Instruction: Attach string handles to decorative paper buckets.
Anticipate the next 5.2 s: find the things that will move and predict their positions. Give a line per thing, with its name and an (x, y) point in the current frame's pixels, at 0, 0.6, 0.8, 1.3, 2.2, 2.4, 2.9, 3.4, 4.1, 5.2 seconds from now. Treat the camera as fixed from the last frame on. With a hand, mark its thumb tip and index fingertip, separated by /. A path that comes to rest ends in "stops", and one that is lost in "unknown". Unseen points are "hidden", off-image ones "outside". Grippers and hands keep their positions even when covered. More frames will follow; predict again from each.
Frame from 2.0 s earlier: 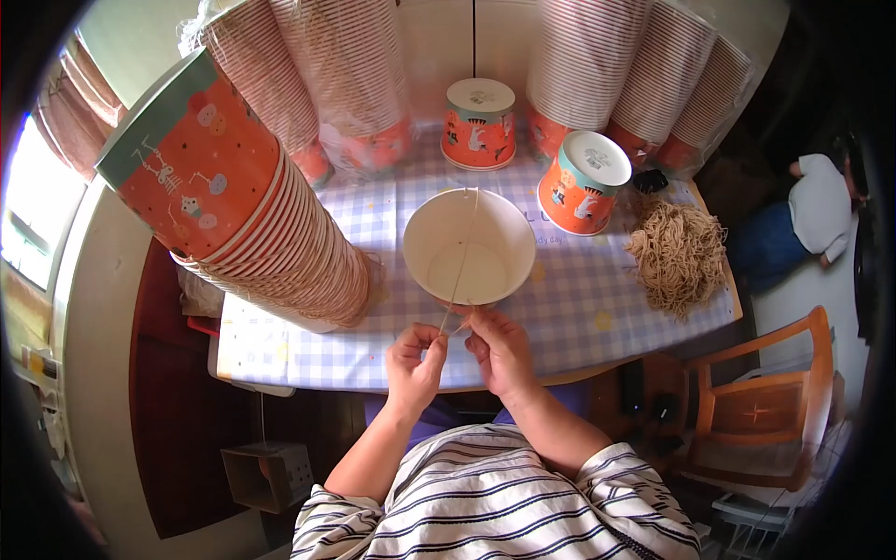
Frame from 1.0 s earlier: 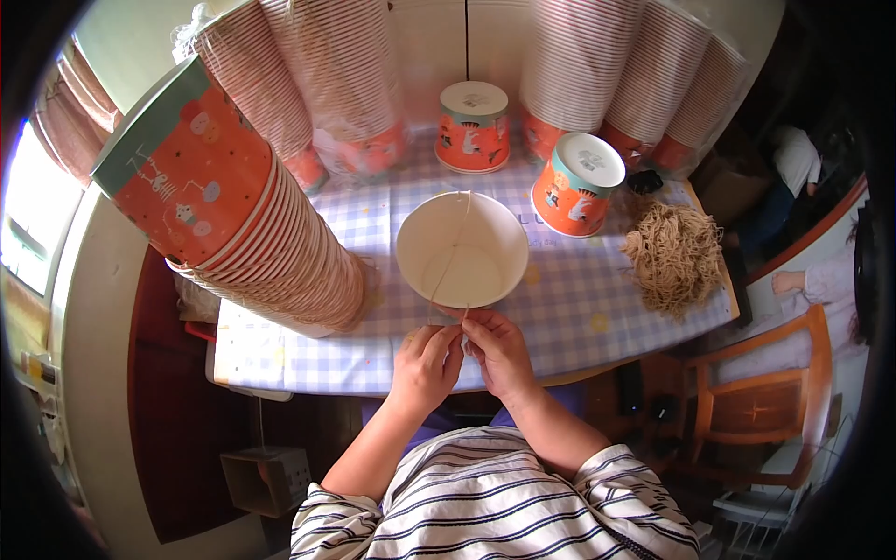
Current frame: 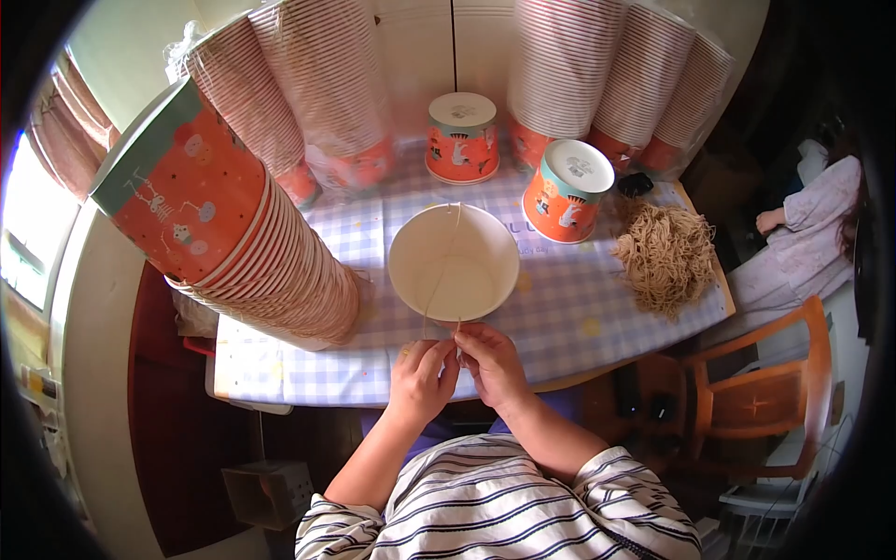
left hand: (449, 354)/(452, 344) (447, 354)/(454, 347) (447, 355)/(453, 348) (445, 352)/(450, 343) (449, 330)/(453, 310) stops

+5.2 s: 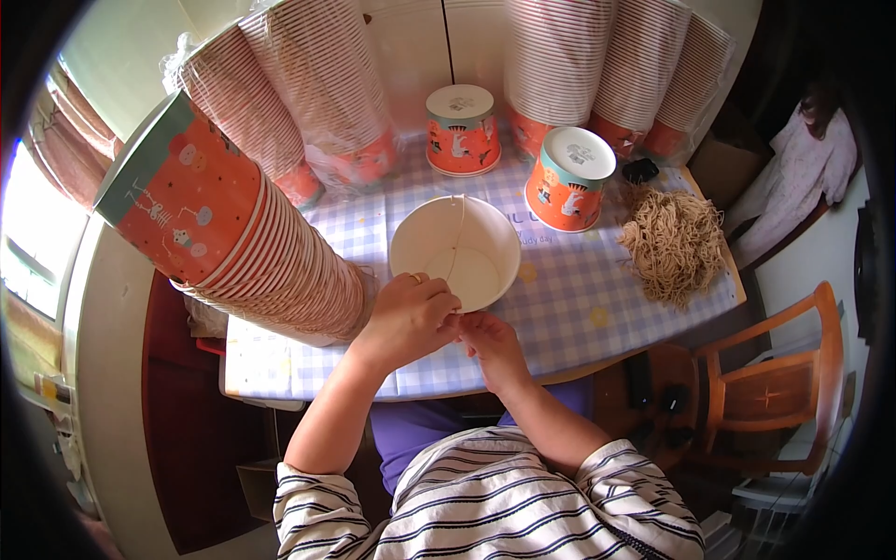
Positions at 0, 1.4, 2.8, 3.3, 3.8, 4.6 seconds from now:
piece of tan twine: (454, 258) (523, 232) (465, 315) stops
left hand: (451, 317)/(453, 308) (427, 315)/(433, 302) (450, 320)/(471, 295) (453, 322)/(471, 297) (460, 324)/(473, 298) (461, 322)/(471, 298)
right hand: (460, 323)/(455, 324) (550, 279)/(546, 271) (469, 324)/(471, 320) stops

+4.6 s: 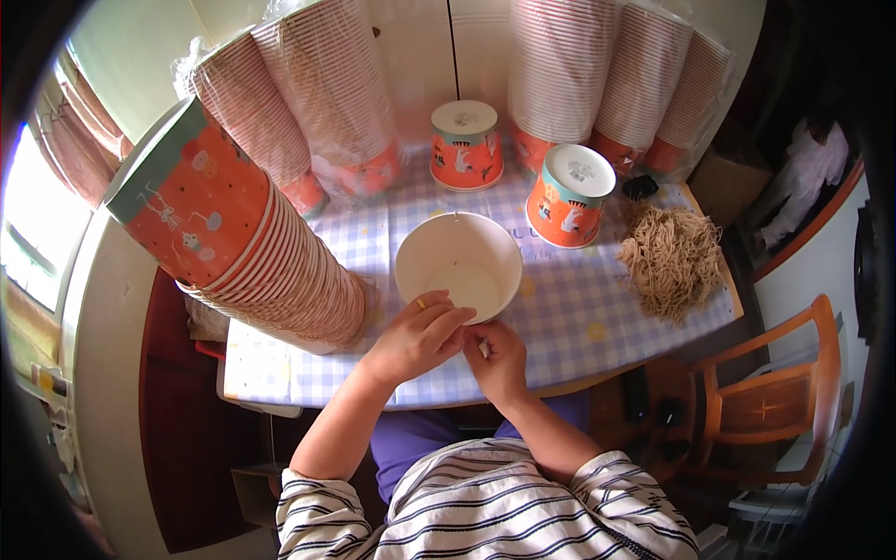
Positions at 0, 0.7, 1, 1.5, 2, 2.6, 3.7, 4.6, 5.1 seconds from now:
orange paper bucket: (458, 265) (452, 280) (434, 268) (433, 257) (430, 253) (431, 251) (441, 263) (419, 85) (138, 164)
piece of tan twine: (466, 328) (520, 265) (509, 254) (500, 287) (497, 283) (503, 279) hidden hidden (159, 244)
left hand: (460, 334)/(470, 311) (402, 313)/(414, 294) (504, 304)/(480, 272) (448, 315)/(460, 305) (485, 292)/(480, 282) (488, 283)/(478, 281) (423, 315)/(422, 298) (409, 336)/(406, 322) (434, 345)/(435, 337)
right hand: (466, 337)/(469, 330) (518, 265)/(514, 260) (498, 256)/(489, 253) (480, 293)/(481, 286) (481, 289)/(481, 286) (480, 288)/(481, 284) (491, 338)/(494, 327) (550, 131)/(550, 110) (166, 66)/(160, 59)

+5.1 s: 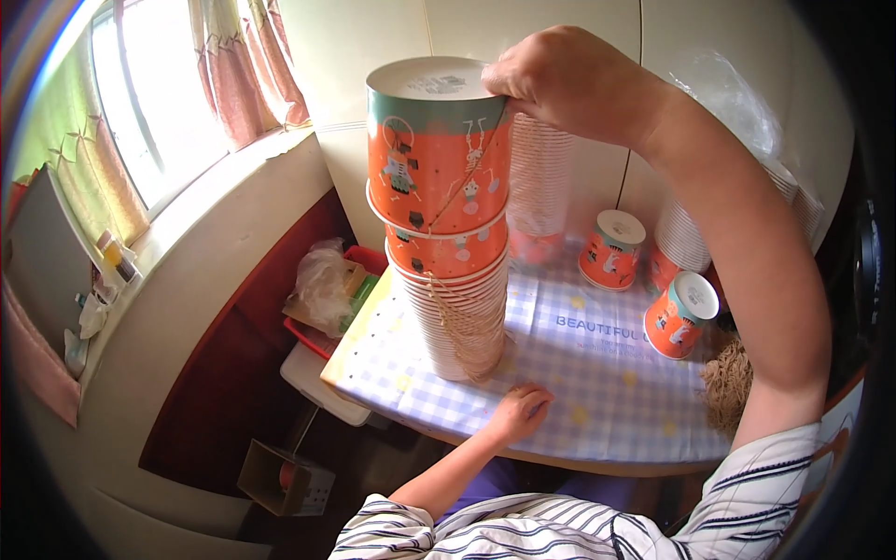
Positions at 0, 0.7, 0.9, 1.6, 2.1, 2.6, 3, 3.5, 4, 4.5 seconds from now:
orange paper bucket: (438, 147) (441, 191) stops
orange paper bucket: (680, 316) (680, 316) (680, 316) (680, 316) (678, 314) (639, 358) (623, 364) (610, 392) (611, 402) (609, 401)
left hand: (545, 403)/(549, 396) (546, 406)/(551, 399) (545, 406)/(550, 400) (541, 408)/(547, 402) (538, 409)/(544, 403) (572, 367)/(571, 349) (584, 340)/(587, 324) (580, 354)/(582, 344) (587, 359)/(587, 356) (600, 356)/(581, 353)
right hand: (511, 96)/(511, 87) (498, 130)/(498, 138) (498, 141)/(495, 149) (618, 237)/(608, 203) (682, 330)/(694, 312) (670, 384)/(660, 374) (646, 389)/(636, 378) (650, 378)/(651, 356) (639, 364)/(635, 360) (632, 364)/(628, 360)

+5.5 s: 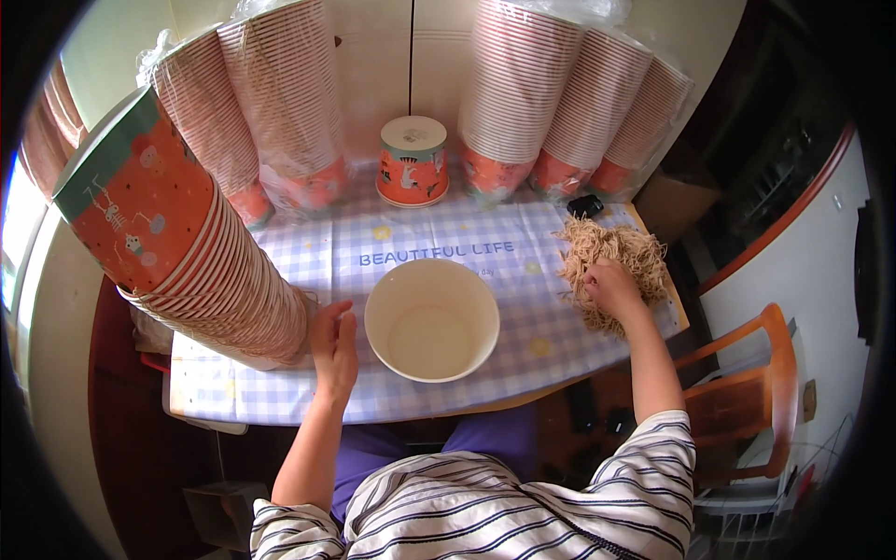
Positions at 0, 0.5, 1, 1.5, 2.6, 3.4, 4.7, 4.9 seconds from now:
piece of tan twine: hidden (567, 257) (635, 201) (635, 164) (501, 286) (494, 289) (504, 283) (502, 283)
left hand: (350, 316)/(349, 303) (359, 342)/(360, 335) (364, 344)/(365, 336) (360, 343)/(362, 337) (434, 367)/(434, 361) (422, 392)/(432, 381) (389, 276)/(395, 276) (393, 280)/(399, 282)
right hand: (588, 288)/(588, 286) (559, 282)/(560, 283) (648, 137)/(646, 137) (641, 68)/(634, 64) (458, 365)/(448, 358) (454, 383)/(451, 374) (406, 279)/(412, 283) (405, 280)/(410, 283)

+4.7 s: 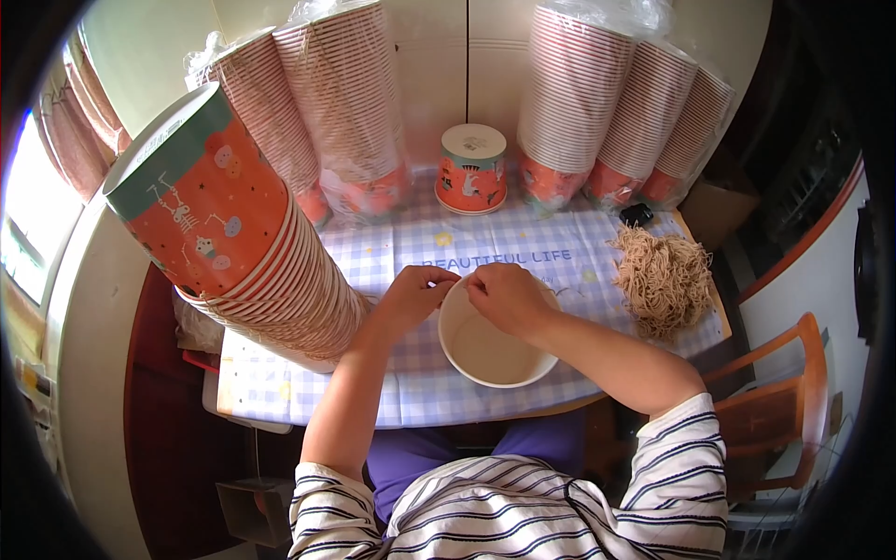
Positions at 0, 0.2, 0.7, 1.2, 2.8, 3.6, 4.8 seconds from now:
orange paper bucket: (498, 336) (499, 337) (504, 336) (511, 340) (509, 287) (505, 278) (505, 278)
piece of tan twine: (566, 291) (564, 291) (470, 293) (468, 385) (482, 350) (474, 342) (478, 337)
left hand: (454, 282)/(459, 282) (458, 287)/(463, 289) (445, 293)/(446, 300) (422, 334)/(427, 338) (467, 361)/(478, 338) (471, 351)/(472, 352) (470, 352)/(464, 349)
right hand: (472, 286)/(477, 289) (471, 287)/(474, 289) (487, 299)/(492, 286) (459, 435)/(465, 419) (476, 369)/(482, 369) (480, 351)/(481, 342) (490, 347)/(497, 334)

